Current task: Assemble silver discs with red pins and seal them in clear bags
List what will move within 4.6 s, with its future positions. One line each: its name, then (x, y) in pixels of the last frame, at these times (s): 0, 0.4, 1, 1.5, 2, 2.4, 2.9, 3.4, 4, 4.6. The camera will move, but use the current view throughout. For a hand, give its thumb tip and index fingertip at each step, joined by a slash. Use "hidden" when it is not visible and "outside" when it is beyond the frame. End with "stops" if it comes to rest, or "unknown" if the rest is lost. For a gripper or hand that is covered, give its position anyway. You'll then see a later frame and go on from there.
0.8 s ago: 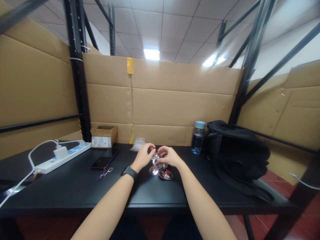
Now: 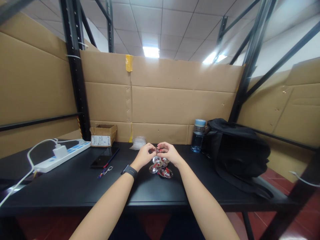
silver disc: (157, 151) (163, 151) (174, 159) (175, 161) hidden hidden hidden hidden hidden hidden
silver disc: hidden (157, 160) (157, 160) (157, 160) (155, 160) (154, 156) (155, 153) (156, 153) (159, 154) (175, 158)
red pin: (155, 150) (149, 154) (143, 158) hidden hidden hidden hidden hidden hidden hidden
red pin: hidden hidden hidden hidden hidden hidden (154, 152) (154, 152) (152, 153) (144, 158)
left hand: (155, 152)/(156, 153) (149, 152)/(148, 155) (140, 158)/(140, 159) (145, 161)/(145, 155) (145, 162)/(147, 158) (146, 158)/(149, 157) (156, 154)/(155, 153) (154, 154)/(153, 155) (150, 153)/(150, 155) (142, 159)/(142, 158)
right hand: (158, 156)/(158, 146) (163, 157)/(162, 149) (176, 164)/(173, 156) (169, 158)/(167, 152) (155, 168)/(152, 164) (157, 154)/(156, 155) (158, 151)/(157, 152) (154, 158)/(153, 148) (157, 160)/(155, 150) (175, 165)/(174, 158)

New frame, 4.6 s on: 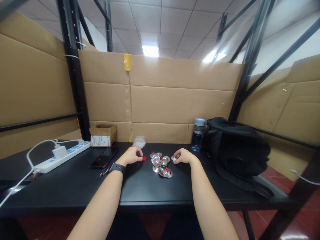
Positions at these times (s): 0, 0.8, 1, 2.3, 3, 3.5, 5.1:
silver disc: (156, 160) (159, 162) (159, 161) (160, 154) (175, 156) (175, 158) (174, 161)
red pin: hidden hidden hidden (159, 154) (146, 158) hidden hidden
left hand: (141, 159)/(142, 158) (158, 164)/(158, 166) (158, 163)/(158, 166) (159, 155)/(158, 154) (143, 158)/(145, 158) (145, 158)/(147, 158) (154, 160)/(157, 162)
right hand: (175, 165)/(174, 158) (171, 156)/(170, 151) (171, 156)/(169, 152) (156, 160)/(154, 148) (174, 162)/(173, 154) (175, 166)/(174, 157) unknown

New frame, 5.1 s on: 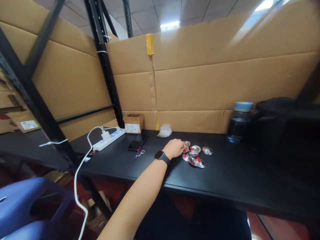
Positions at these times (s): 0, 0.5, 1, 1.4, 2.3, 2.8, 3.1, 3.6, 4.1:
silver disc: (185, 148) (182, 150) (185, 150) (182, 139) (204, 143) (205, 150) hidden hidden hidden
red pin: hidden hidden hidden (183, 138) (170, 143) (171, 145) hidden hidden hidden
left hand: (182, 149)/(185, 151) (183, 151)/(185, 152) (184, 150)/(184, 152) (182, 138)/(183, 139) (170, 143)/(170, 144) (171, 143)/(172, 145) (174, 144)/(173, 145) (173, 150)/(174, 145) (179, 143)/(181, 143)

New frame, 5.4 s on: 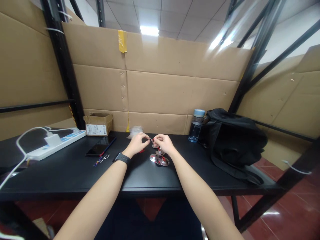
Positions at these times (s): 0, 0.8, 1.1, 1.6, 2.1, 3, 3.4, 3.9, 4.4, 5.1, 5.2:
silver disc: (153, 142) (153, 142) (155, 140) (167, 142) (172, 149) hidden hidden hidden hidden hidden hidden
silver disc: hidden hidden hidden (164, 161) (164, 161) (164, 161) (163, 161) (157, 144) (156, 143) (156, 141) (159, 139)
red pin: (151, 140) (152, 142) (155, 139) (138, 144) hidden hidden hidden hidden hidden hidden hidden
red pin: hidden hidden hidden hidden hidden hidden hidden (156, 143) (154, 143) (151, 143) (149, 141)
left hand: (149, 140)/(149, 141) (151, 141)/(150, 142) (151, 140)/(152, 141) (139, 144)/(138, 146) (139, 145)/(138, 147) (142, 145)/(141, 146) (142, 144)/(142, 145) (156, 144)/(155, 145) (154, 146)/(154, 146) (148, 145)/(148, 146) (145, 144)/(145, 145)
right hand: (154, 139)/(154, 140) (150, 148)/(152, 137) (150, 147)/(151, 137) (166, 148)/(166, 141) (172, 155)/(172, 148) (166, 153)/(164, 148) (164, 162)/(162, 159) (157, 144)/(158, 143) (154, 150)/(153, 138) (153, 149)/(153, 141) (155, 147)/(156, 140)

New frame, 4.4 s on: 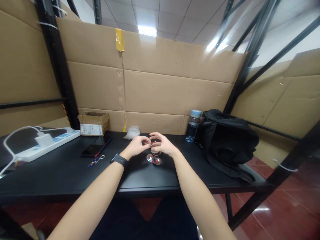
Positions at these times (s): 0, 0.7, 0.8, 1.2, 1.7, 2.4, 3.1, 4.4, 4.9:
silver disc: (154, 143) (153, 141) (156, 140) (164, 147) (168, 150) hidden hidden hidden hidden
silver disc: hidden hidden hidden (155, 152) (155, 152) (154, 152) (153, 145) (169, 148) (168, 150)
red pin: (151, 143) (148, 143) (146, 141) (137, 144) (138, 146) hidden hidden hidden hidden
red pin: hidden hidden hidden hidden hidden hidden (151, 146) (140, 146) hidden
left hand: (151, 146)/(151, 146) (145, 145)/(145, 146) (142, 144)/(142, 145) (133, 145)/(133, 146) (135, 146)/(137, 146) (142, 147)/(146, 147) (150, 147)/(149, 148) (138, 146)/(138, 146) (140, 142)/(140, 143)
right hand: (151, 150)/(150, 138) (150, 149)/(150, 141) (152, 147)/(153, 140) (164, 152)/(164, 146) (169, 155)/(168, 149) (158, 151)/(152, 151) (151, 148)/(150, 141) (167, 153)/(168, 147) (168, 154)/(167, 147)

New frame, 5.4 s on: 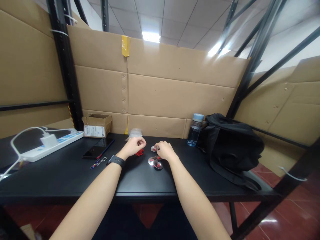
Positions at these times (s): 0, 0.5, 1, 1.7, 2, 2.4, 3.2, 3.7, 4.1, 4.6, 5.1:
silver disc: (159, 151) (152, 147) (154, 148) (154, 149) (155, 150) (162, 152) (162, 152) (162, 152) (162, 153) (158, 150) (159, 149)
red pin: hidden (151, 146) (153, 147) (152, 150) (153, 150) (142, 146) (142, 150) hidden hidden hidden hidden
left hand: (145, 145)/(145, 146) (149, 145)/(150, 146) (154, 149)/(153, 150) (151, 151)/(151, 152) (153, 151)/(153, 150) (142, 147)/(142, 146) (142, 147)/(143, 148) (141, 149)/(143, 149) (143, 148)/(145, 147) (156, 147)/(156, 151) (158, 149)/(157, 152)
right hand: (159, 149)/(155, 148) (154, 146)/(151, 146) (155, 147)/(154, 147) (156, 148)/(154, 149) (157, 148)/(154, 149) (163, 143)/(162, 145) (164, 144)/(162, 144) (163, 144)/(161, 145) (163, 143)/(161, 144) (159, 145)/(158, 145) (157, 143)/(157, 141)

